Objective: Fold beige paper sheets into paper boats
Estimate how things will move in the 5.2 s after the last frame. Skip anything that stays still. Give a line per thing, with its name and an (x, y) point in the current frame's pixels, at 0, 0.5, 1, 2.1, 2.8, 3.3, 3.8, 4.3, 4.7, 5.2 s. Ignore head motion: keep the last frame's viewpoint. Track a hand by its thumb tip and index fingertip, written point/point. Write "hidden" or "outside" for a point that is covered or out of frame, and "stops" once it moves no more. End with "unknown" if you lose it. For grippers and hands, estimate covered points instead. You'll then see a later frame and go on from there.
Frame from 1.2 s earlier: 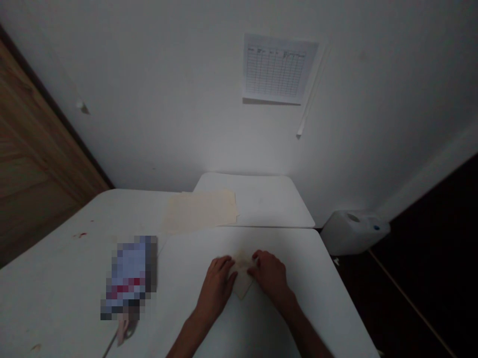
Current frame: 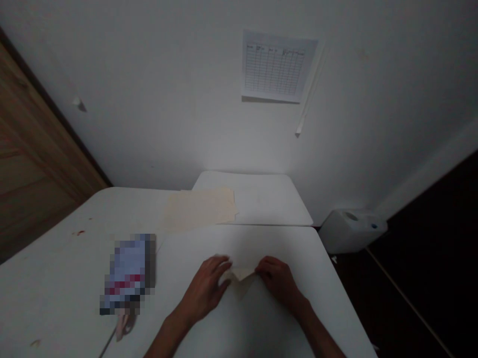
left hand: (229, 280)/(234, 268) (243, 299)/(249, 282) (244, 301)/(249, 289) (240, 301)/(248, 294) stops
right hand: (261, 270)/(257, 275) (262, 273)/(254, 274) (264, 275)/(254, 276) (261, 280)/(254, 279) (259, 291)/(249, 280) (258, 290)/(248, 275) (261, 283)/(255, 272) (262, 281)/(256, 272) (256, 283)/(249, 273) (255, 286)/(245, 273)

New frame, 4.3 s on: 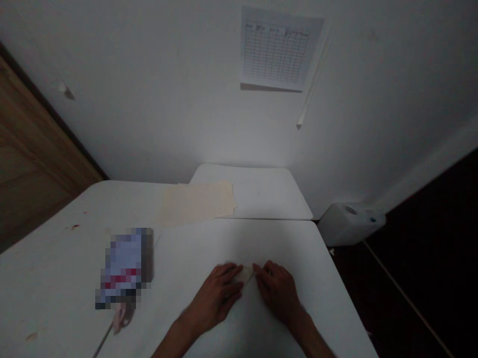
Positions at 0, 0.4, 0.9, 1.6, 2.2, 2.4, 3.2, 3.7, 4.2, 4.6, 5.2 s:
folded beige paper: (245, 273) (245, 275) (244, 276) (246, 273) (242, 274) stops
left hand: (239, 293)/(247, 288) (238, 293)/(248, 288) (239, 291)/(246, 289) (238, 290)/(245, 288) (238, 289)/(246, 281) (238, 289)/(244, 274) (220, 288)/(224, 269) (232, 298)/(242, 277) (232, 312)/(244, 290) (231, 306)/(238, 283) (226, 297)/(228, 274)
right hand: (260, 274)/(254, 265) (254, 276)/(247, 267) (253, 279)/(244, 266) (262, 271)/(258, 265) (248, 271)/(246, 272) (247, 274)/(244, 270) (247, 274)/(244, 269) (247, 273)/(244, 269) (247, 274)/(243, 268) (247, 276)/(243, 267) (260, 275)/(255, 264)

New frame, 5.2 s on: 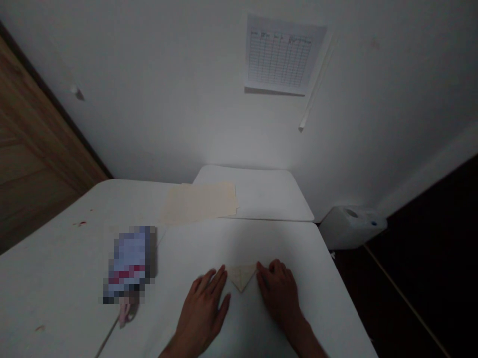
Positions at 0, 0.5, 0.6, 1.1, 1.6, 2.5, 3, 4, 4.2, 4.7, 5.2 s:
folded beige paper: (241, 276) (242, 276) (241, 275) (242, 274) (242, 272) (238, 253) (237, 254) (237, 257) (239, 255) (240, 257) (240, 261)
left hand: (228, 296)/(230, 274) (231, 289)/(234, 276) (231, 285)/(233, 277) (235, 286)/(232, 274) (232, 277)/(234, 265) (228, 253)/(225, 247) (229, 254)/(227, 247) (235, 262)/(234, 245) (238, 258)/(236, 245) (234, 256)/(239, 251) (229, 259)/(235, 254)
right hand: (262, 275)/(257, 264) (260, 273)/(257, 265) (257, 271)/(256, 266) (248, 280)/(258, 264) (247, 285)/(256, 264) (252, 260)/(250, 263) (250, 259)/(249, 260) (243, 263)/(244, 251) (242, 262)/(240, 253) (246, 256)/(243, 253) (251, 258)/(247, 254)

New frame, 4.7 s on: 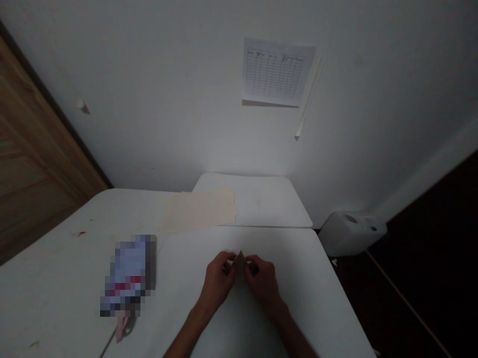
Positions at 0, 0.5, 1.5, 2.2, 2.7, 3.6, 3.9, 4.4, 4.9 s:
folded beige paper: (240, 266) (239, 269) (239, 277) (238, 279) (239, 283) (241, 283) stops
left hand: (234, 264)/(238, 259) (229, 268)/(235, 263) (224, 283)/(240, 274) (221, 286)/(240, 279) (233, 291)/(242, 281) stops
right hand: (245, 264)/(242, 262) (251, 266)/(246, 262) (248, 280)/(238, 276) (252, 289)/(238, 284) (244, 282)/(237, 282) (248, 275)/(243, 272) (247, 277)/(239, 268) (255, 289)/(246, 277) (253, 283)/(253, 287)

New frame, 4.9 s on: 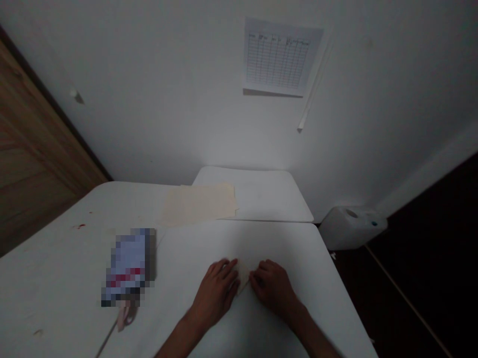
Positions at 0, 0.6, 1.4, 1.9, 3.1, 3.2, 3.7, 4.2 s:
left hand: (236, 282)/(241, 276) (234, 282)/(240, 280) (222, 300)/(232, 280) (228, 278)/(233, 279) (220, 295)/(233, 283) (219, 294)/(232, 282) (220, 292)/(233, 282) (233, 274)/(239, 270)
right hand: (253, 276)/(253, 279) (243, 265)/(236, 264) (242, 265)/(237, 264) (238, 263)/(241, 267) (238, 279)/(237, 262) (237, 281)/(237, 263) (236, 298)/(236, 263) (236, 299)/(240, 267)

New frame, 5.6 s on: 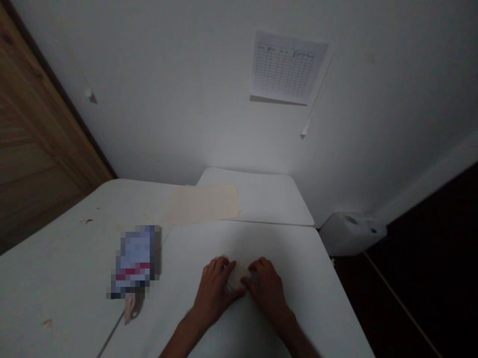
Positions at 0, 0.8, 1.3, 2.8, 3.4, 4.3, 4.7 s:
folded beige paper: (239, 275) (243, 267) stops
left hand: (240, 289)/(238, 264) (237, 273)/(242, 269) (238, 279)/(247, 274) (229, 272)/(233, 268) (226, 272)/(236, 257) (234, 268)/(244, 262) (229, 272)/(239, 271)
right hand: (248, 277)/(249, 272) (250, 269)/(249, 270) (247, 275)/(240, 274) (261, 268)/(257, 265) (264, 270)/(257, 263) (254, 265)/(249, 265) (257, 269)/(252, 271)

